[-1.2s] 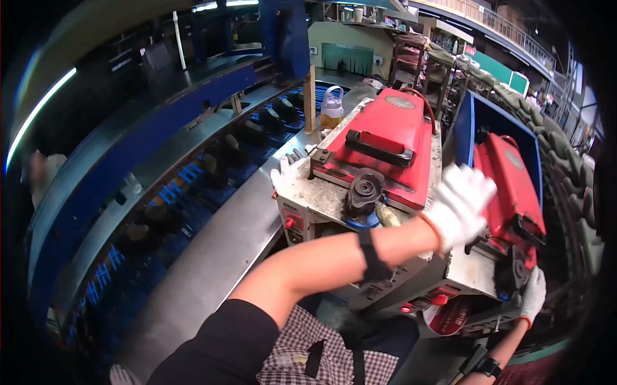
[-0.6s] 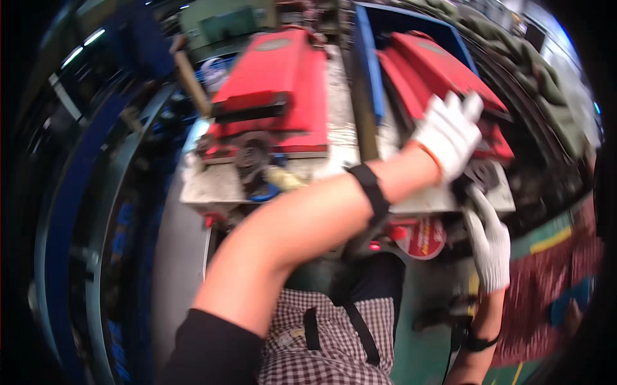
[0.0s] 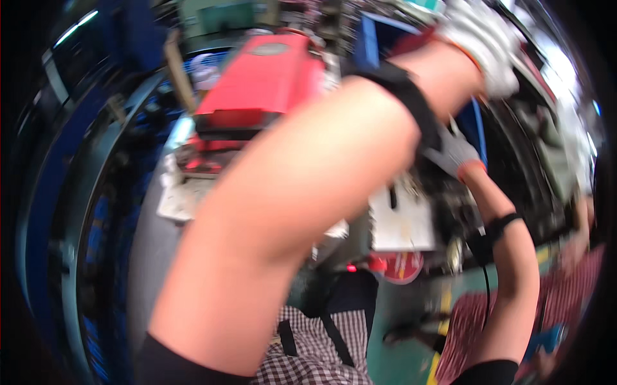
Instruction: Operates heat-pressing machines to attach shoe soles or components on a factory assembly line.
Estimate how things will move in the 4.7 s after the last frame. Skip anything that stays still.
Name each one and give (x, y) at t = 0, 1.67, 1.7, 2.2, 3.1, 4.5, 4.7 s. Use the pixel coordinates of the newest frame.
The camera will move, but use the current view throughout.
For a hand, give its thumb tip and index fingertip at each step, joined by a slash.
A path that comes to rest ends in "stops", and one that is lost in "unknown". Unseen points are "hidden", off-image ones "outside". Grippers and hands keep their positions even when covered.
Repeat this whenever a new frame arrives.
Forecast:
red press lid with black handle (blue-shielded press): (482, 56) (394, 41) (394, 41) (394, 41) hidden hidden hidden
black shoe on green last: hidden (95, 263) (95, 263) (97, 260) (89, 259) (268, 230) (408, 236)
left hand: (503, 76)/(501, 55) (113, 215)/(102, 220) (113, 216)/(101, 222) (92, 237)/(93, 268) (85, 240)/(83, 264) (209, 301)/(209, 245) (363, 311)/(325, 184)
right hand: (431, 153)/(440, 128) (329, 232)/(327, 216) (328, 232)/(326, 217) (349, 241)/(362, 221) (360, 232)/(362, 216) (269, 353)/(307, 254) (438, 280)/(424, 215)

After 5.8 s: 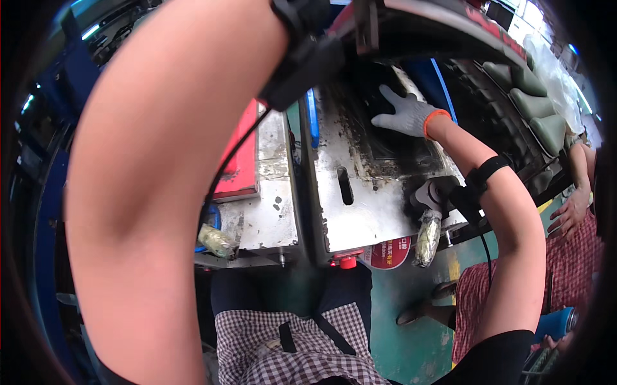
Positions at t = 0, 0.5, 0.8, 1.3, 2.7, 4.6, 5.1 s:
red press lid with black handle (blue-shielded press): (434, 29) (384, 72) (381, 83) (381, 76) (376, 82) stops
cam latch with taped handle (blue-shielded press): (431, 217) (431, 217) (439, 207) (446, 179) (426, 219) stops
left hand: (455, 2)/outside (431, 125)/(443, 92) (407, 161)/(426, 135) (405, 163)/(427, 131) (208, 145)/(210, 137) (239, 162)/(222, 144) (239, 158)/(230, 138)
right hand: (377, 120)/(387, 85) (434, 206)/(435, 175) (417, 247)/(419, 241) (469, 154)/(475, 135) (437, 113)/(439, 117) unknown

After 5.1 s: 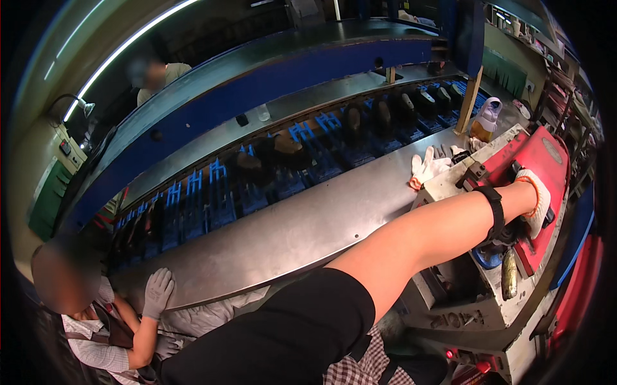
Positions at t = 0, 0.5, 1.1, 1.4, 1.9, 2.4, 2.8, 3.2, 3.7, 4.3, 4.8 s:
red press lid with black handle: (535, 188) (535, 188) (535, 188) (537, 187) (551, 175) (575, 153) stops
cam latch with taped handle: (507, 255) (507, 255) (494, 233) (494, 231) (488, 229) stops
black shoe on green last: hidden hidden hidden hidden hidden (532, 184) (508, 170) (383, 152) (330, 128) (332, 131) hidden
black shoe on green last: (284, 147) (284, 147) (284, 147) (284, 147) (284, 147) (284, 147) (284, 147) (284, 147) (284, 147) (287, 147) (348, 140)
left hand: (527, 238)/(529, 217) (532, 236)/(532, 215) (531, 226)/(526, 207) (525, 202)/(533, 189) (564, 156)/(580, 137) (506, 167)/(515, 137) (479, 145)/(498, 151) (379, 132)/(382, 134) (342, 132)/(323, 121) (299, 135)/(283, 150) (327, 139)/(357, 130)

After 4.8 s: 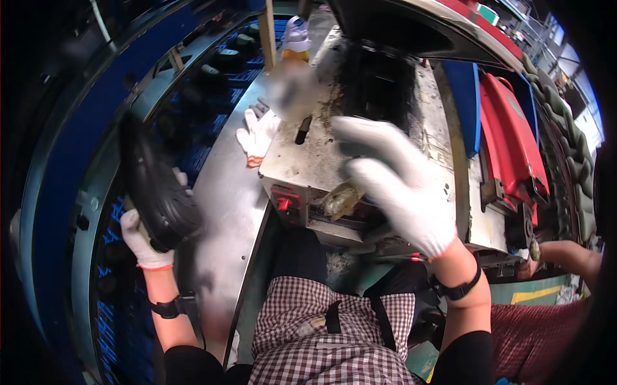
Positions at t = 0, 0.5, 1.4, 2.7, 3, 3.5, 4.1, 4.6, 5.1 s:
red press lid with black handle (blue-shielded press): (509, 140) (509, 140) (509, 140) (509, 140) (509, 140) (544, 142) (579, 128) (537, 104) (537, 104)
red press lid with black handle: (429, 27) (429, 27) (413, 37) (387, 75) stops
black shoe on green last: hidden hidden hidden hidden hidden hidden (513, 161) (474, 177) (163, 186)
black shoe on green last: (156, 188) (386, 99) (381, 86) hidden hidden hidden hidden hidden hidden
left hand: (135, 213)/(156, 169) (321, 73)/(302, 42) (467, 16)/(450, 15) (417, 118)/(392, 106) (482, 159)/(490, 125) (534, 175)/(547, 153) (564, 129)/(574, 98) (485, 279)/(477, 237) (164, 177)/(166, 177)
right hand: (360, 169)/(349, 129) (414, 67)/(387, 64) (396, 101)/(397, 90) (528, 234)/(535, 228) (520, 245)/(530, 235) (533, 212)/(535, 201) (525, 150)/(518, 150) (522, 241)/(502, 210) (420, 175)/(418, 157)

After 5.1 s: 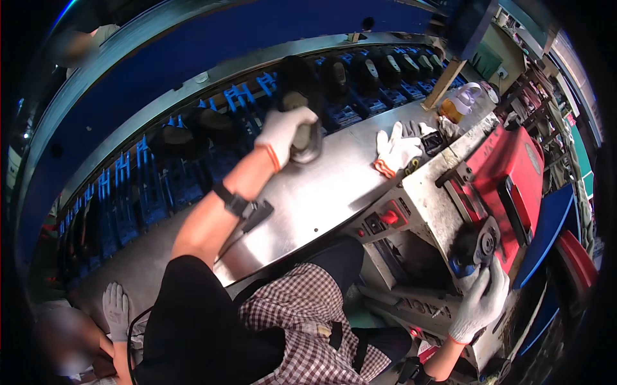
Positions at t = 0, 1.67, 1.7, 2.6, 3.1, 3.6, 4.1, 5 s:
red press lid with black handle (blue-shielded press): (576, 260) (576, 260) (576, 260) hidden hidden (545, 316) (539, 297) (537, 288)
cam latch with taped handle (blue-shielded press): (496, 375) (496, 375) (496, 375) (496, 375) (496, 375) (496, 371) (496, 367) (501, 362)
black shoe on green last: (212, 122) (356, 166) (384, 180) (547, 301) (541, 305) hidden hidden hidden
left hand: (311, 115)/(308, 116) (297, 198)/(345, 168) (319, 218)/(373, 181) unknown
right hand: (489, 271)/(497, 258) (457, 293)/(484, 272) (444, 303)/(480, 276) (532, 301)/(544, 293) (522, 306)/(537, 296) (489, 370)/(504, 362) (476, 380)/(488, 377) (518, 354)/(528, 350)

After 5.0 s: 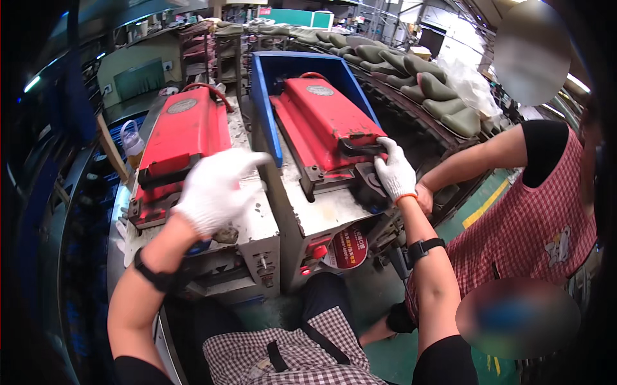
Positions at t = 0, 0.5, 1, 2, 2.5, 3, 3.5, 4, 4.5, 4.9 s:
left hand: (253, 183)/(258, 159) (192, 163)/(187, 162) (195, 176)/(184, 167) (181, 162)/(178, 157) (185, 167)/(184, 154) (173, 285)/(153, 264) (182, 351)/(157, 335) stops
right hand: (378, 157)/(381, 141) (381, 157)/(383, 140) (360, 309)/(360, 299) outside outside (302, 228)/(298, 213) (235, 200)/(232, 193) (235, 198)/(231, 192) (242, 190)/(235, 184) (241, 189)/(234, 184)

